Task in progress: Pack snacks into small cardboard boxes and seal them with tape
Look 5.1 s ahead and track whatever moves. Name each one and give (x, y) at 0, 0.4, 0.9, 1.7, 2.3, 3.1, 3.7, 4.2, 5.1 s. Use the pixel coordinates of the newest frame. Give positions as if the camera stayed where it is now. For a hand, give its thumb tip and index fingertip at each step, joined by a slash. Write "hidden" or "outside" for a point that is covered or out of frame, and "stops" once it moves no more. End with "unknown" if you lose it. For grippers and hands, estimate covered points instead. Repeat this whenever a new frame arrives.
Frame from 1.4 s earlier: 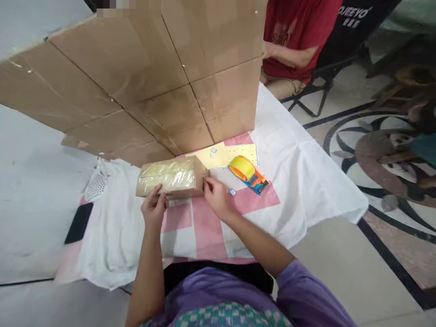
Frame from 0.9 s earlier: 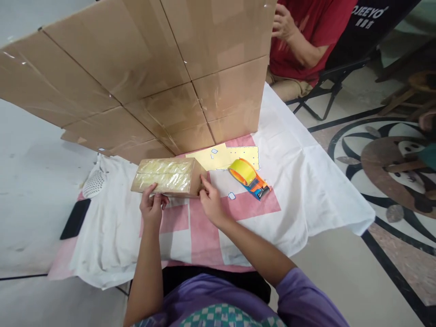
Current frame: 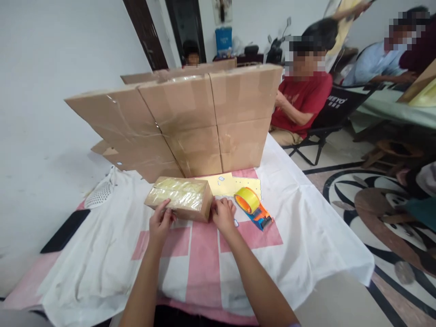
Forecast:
right hand: (215, 209)/(213, 206) (209, 202)/(215, 203) (208, 202)/(211, 204) (208, 204)/(208, 197) (208, 204)/(207, 202) (211, 204)/(208, 206) (210, 204)/(206, 204) (210, 205)/(205, 202) (212, 209)/(206, 201)

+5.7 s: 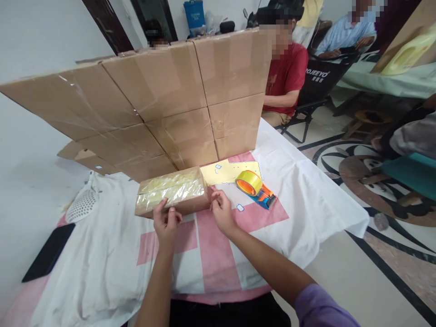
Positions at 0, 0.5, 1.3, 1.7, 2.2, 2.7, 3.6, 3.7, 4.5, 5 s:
taped small cardboard box: (172, 193) (174, 192) (175, 190) (168, 195) (166, 203) (303, 133) (272, 131) stops
small cardboard box with tabbed flaps: (83, 156) (83, 156) (83, 156) (83, 156) (83, 156) (83, 156) (83, 156) (83, 156) (76, 151) (15, 191)
left hand: (173, 208)/(167, 199) (174, 208)/(167, 199) (175, 208)/(166, 200) (164, 212)/(160, 202) (159, 219)/(158, 205) (188, 233)/(191, 220) (180, 226)/(182, 237) (169, 227)/(172, 245) (92, 154)/(94, 157) (8, 234)/(30, 222)
right hand: (213, 202)/(212, 198) (212, 202)/(209, 199) (210, 204)/(201, 195) (198, 215)/(211, 175) (192, 226)/(189, 186) (309, 164)/(355, 141) (188, 165)/(187, 163) (161, 197)/(161, 195) (157, 214)/(155, 203) (154, 210)/(152, 198)

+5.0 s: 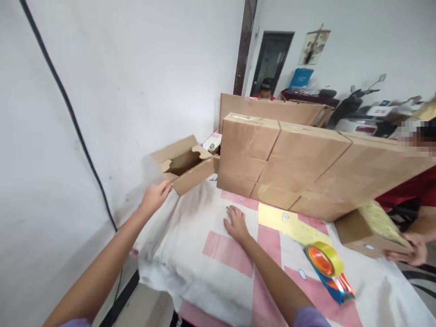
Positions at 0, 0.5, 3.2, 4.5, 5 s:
small cardboard box with tabbed flaps: (187, 166) (234, 247) (250, 240) (246, 237) (245, 243)
purple snack packet: hidden (200, 151) (210, 167) (244, 238) (244, 243)
left hand: (171, 186)/(175, 183) (196, 259)/(216, 238) (198, 171)/(201, 170) (237, 224)/(239, 219) (236, 226)/(239, 224)
right hand: (227, 220)/(227, 209) (249, 255)/(249, 235) (292, 217)/(289, 219) (253, 249)/(240, 229) (250, 252)/(240, 233)

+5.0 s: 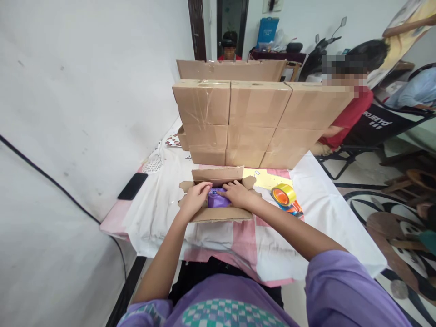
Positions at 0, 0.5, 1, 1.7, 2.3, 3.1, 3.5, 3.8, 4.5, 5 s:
small cardboard box with tabbed flaps: (218, 197) (220, 192) (220, 194) (218, 196) (220, 196) (221, 192) (224, 196) (223, 194) (222, 191) (223, 190)
purple snack packet: (218, 198) (221, 195) (221, 193) (220, 196) (222, 190) (222, 190) hidden hidden hidden hidden
left hand: (208, 186)/(212, 185) (217, 199)/(216, 187) (215, 198)/(215, 188) (215, 196)/(214, 195) (187, 223)/(184, 188) (200, 196)/(193, 185) (205, 194)/(205, 186) (221, 207)/(219, 190) (219, 201)/(224, 186) (239, 206)/(241, 202)
right hand: (226, 204)/(217, 193) (227, 198)/(219, 192) (226, 195)/(220, 189) (224, 196)/(220, 198) (261, 185)/(252, 175) (245, 183)/(242, 174) (241, 184)/(243, 182) (241, 185)/(242, 179) (290, 198)/(291, 194) (284, 205)/(281, 203)

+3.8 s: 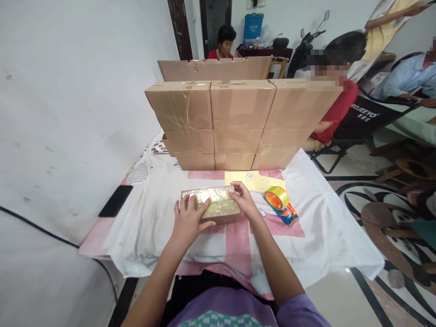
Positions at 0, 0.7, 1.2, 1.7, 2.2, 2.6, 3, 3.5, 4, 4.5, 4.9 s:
orange and blue tape dispenser with yellow roll: (280, 203) (281, 205) (280, 214) (272, 225) (277, 205) (278, 202) (283, 213) (280, 223) (266, 240) (262, 234) (277, 219)
strip of clear tape: hidden hidden hidden hidden (265, 233) (264, 234) (258, 263) hidden hidden hidden hidden
left hand: (210, 219)/(208, 200) (208, 213)/(212, 196) (227, 220)/(230, 214) (268, 241)/(268, 239) (266, 244)/(263, 252) (260, 249)/(259, 257) (254, 268)/(254, 260) (236, 251)/(235, 235) (261, 258)/(261, 205) (257, 250)/(252, 201) (252, 258)/(244, 221)
right hand: (230, 193)/(231, 186) (283, 203)/(284, 197) (277, 212)/(274, 208) (283, 225)/(270, 217) (297, 203)/(285, 199) (299, 199)/(288, 196) (306, 215)/(293, 210) (302, 226)/(286, 217) (286, 246)/(256, 238) (278, 237)/(254, 227) (296, 217)/(273, 212)

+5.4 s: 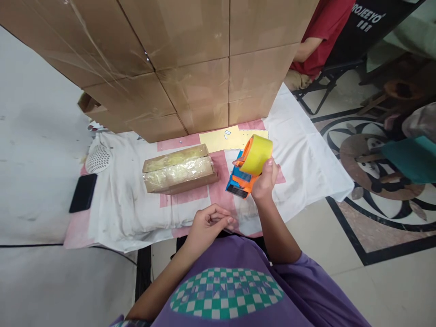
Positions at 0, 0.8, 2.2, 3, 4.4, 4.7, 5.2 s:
orange and blue tape dispenser with yellow roll: (251, 164) (246, 165) (242, 183) (233, 192) (237, 158) stops
strip of clear tape: (232, 213) (230, 217) (229, 223) hidden (172, 195) (168, 172) (175, 168)
left hand: (233, 216)/(229, 218) (231, 215)/(227, 217) (231, 211)/(224, 219) (223, 220)/(221, 228) (171, 196)/(170, 192) (169, 189)/(162, 182) (179, 189)/(176, 179)
right hand: (269, 156)/(250, 156) (258, 153)/(246, 155) (258, 162)/(244, 164) (256, 179)/(236, 194) (164, 176)/(167, 181) (164, 152)/(167, 156) (171, 155)/(174, 157)

